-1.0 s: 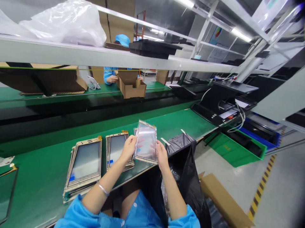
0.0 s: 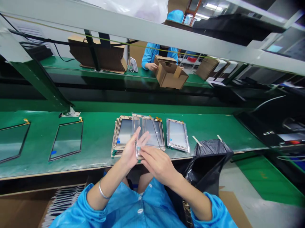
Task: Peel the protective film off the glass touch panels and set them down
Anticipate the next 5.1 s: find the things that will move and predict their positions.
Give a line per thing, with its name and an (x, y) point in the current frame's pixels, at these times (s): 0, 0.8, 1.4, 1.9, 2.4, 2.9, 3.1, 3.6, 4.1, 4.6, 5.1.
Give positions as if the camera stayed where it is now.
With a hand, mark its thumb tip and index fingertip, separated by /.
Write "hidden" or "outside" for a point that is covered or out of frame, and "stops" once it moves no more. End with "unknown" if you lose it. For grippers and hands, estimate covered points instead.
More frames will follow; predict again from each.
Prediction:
glass touch panel: (144, 136) (148, 135) (150, 153) (152, 154) (142, 161) (143, 156) (144, 155) (144, 152) (139, 168) (135, 173) (134, 179)
clear plastic protective film: (144, 135) (148, 132) (161, 149) (169, 152) (159, 165) (269, 189) hidden hidden hidden hidden hidden
left hand: (137, 133)/(139, 127) (146, 138)/(141, 128) (142, 153)/(141, 149) (142, 158)/(138, 149) (136, 156)/(135, 148) unknown
right hand: (145, 158)/(139, 153) (148, 139)/(145, 143) (187, 126)/(184, 129) (175, 131)/(172, 134) (171, 152)/(168, 156) (255, 190)/(245, 189) (205, 158)/(204, 158) (218, 156)/(213, 157) (164, 142)/(158, 153) (156, 146)/(152, 147) (151, 150)/(150, 155)

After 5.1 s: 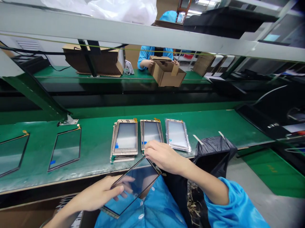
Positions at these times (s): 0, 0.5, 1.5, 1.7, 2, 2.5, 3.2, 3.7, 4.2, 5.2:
glass touch panel: (131, 187) (126, 179) (130, 148) (127, 148) (126, 151) (115, 149) (113, 152) (109, 152) (108, 152) (149, 164)
left hand: (125, 186)/(134, 178) (121, 170)/(129, 168) (125, 153)/(127, 144) (123, 155)/(124, 144) (122, 155)/(124, 145) (111, 154)/(110, 143) (110, 159)/(109, 148) (108, 161)/(106, 148) (108, 162)/(106, 150) (143, 164)/(148, 155)
right hand: (147, 155)/(147, 160) (164, 169)/(164, 176) (156, 167)/(155, 168) (154, 166)/(154, 171) (143, 166)/(142, 172) (145, 161)/(145, 161) (143, 165)/(143, 162) (144, 159)/(139, 160) (144, 160)/(143, 165) (208, 158)/(205, 159)

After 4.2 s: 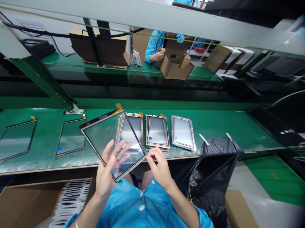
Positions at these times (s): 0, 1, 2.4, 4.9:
glass touch panel: (113, 144) (160, 160) (155, 170) (15, 147)
left hand: (114, 154)/(112, 142) (149, 159)/(153, 151) (151, 182)/(154, 162) (22, 138)/(24, 138)
right hand: (150, 155)/(148, 160) (215, 159)/(211, 159) (165, 151)/(162, 152) unknown

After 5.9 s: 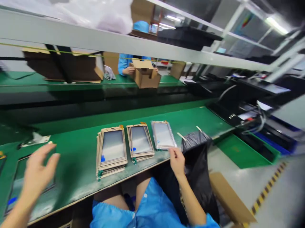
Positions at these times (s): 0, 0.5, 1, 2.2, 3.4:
glass touch panel: (163, 135) (163, 134) (164, 134) (166, 134) (137, 175)
clear plastic protective film: (163, 135) (163, 134) (164, 134) (166, 133) (176, 129)
left hand: (60, 153)/(63, 144) (153, 143)/(154, 139) (155, 131)/(153, 129) (164, 125)/(164, 127) (135, 171)/(133, 160)
right hand: (171, 151)/(169, 152) (172, 136)/(171, 134) (173, 137)/(171, 134) (162, 129)/(163, 134) (190, 120)/(191, 124)

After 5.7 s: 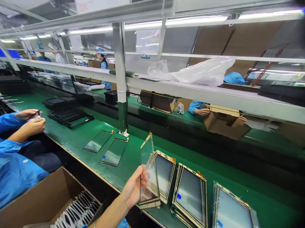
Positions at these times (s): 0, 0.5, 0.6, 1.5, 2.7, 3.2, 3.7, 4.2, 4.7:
glass touch panel: (149, 172) (157, 195) (159, 199) (164, 226) outside outside (165, 197) (169, 180) (164, 181)
tan adhesive backing strip: hidden hidden hidden (186, 197) outside (202, 227) hidden hidden hidden
left hand: (142, 167)/(144, 166) (152, 189)/(155, 183) (154, 195)/(155, 182) (160, 216)/(165, 215) outside (161, 217)/(167, 226) (165, 191)/(167, 187) (165, 181)/(166, 170) (160, 186)/(163, 174)

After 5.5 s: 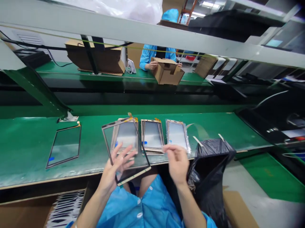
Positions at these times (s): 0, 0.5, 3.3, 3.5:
glass touch panel: (126, 151) (120, 147) hidden (15, 146)
right hand: (174, 148)/(174, 148) (154, 163)/(153, 165) unknown

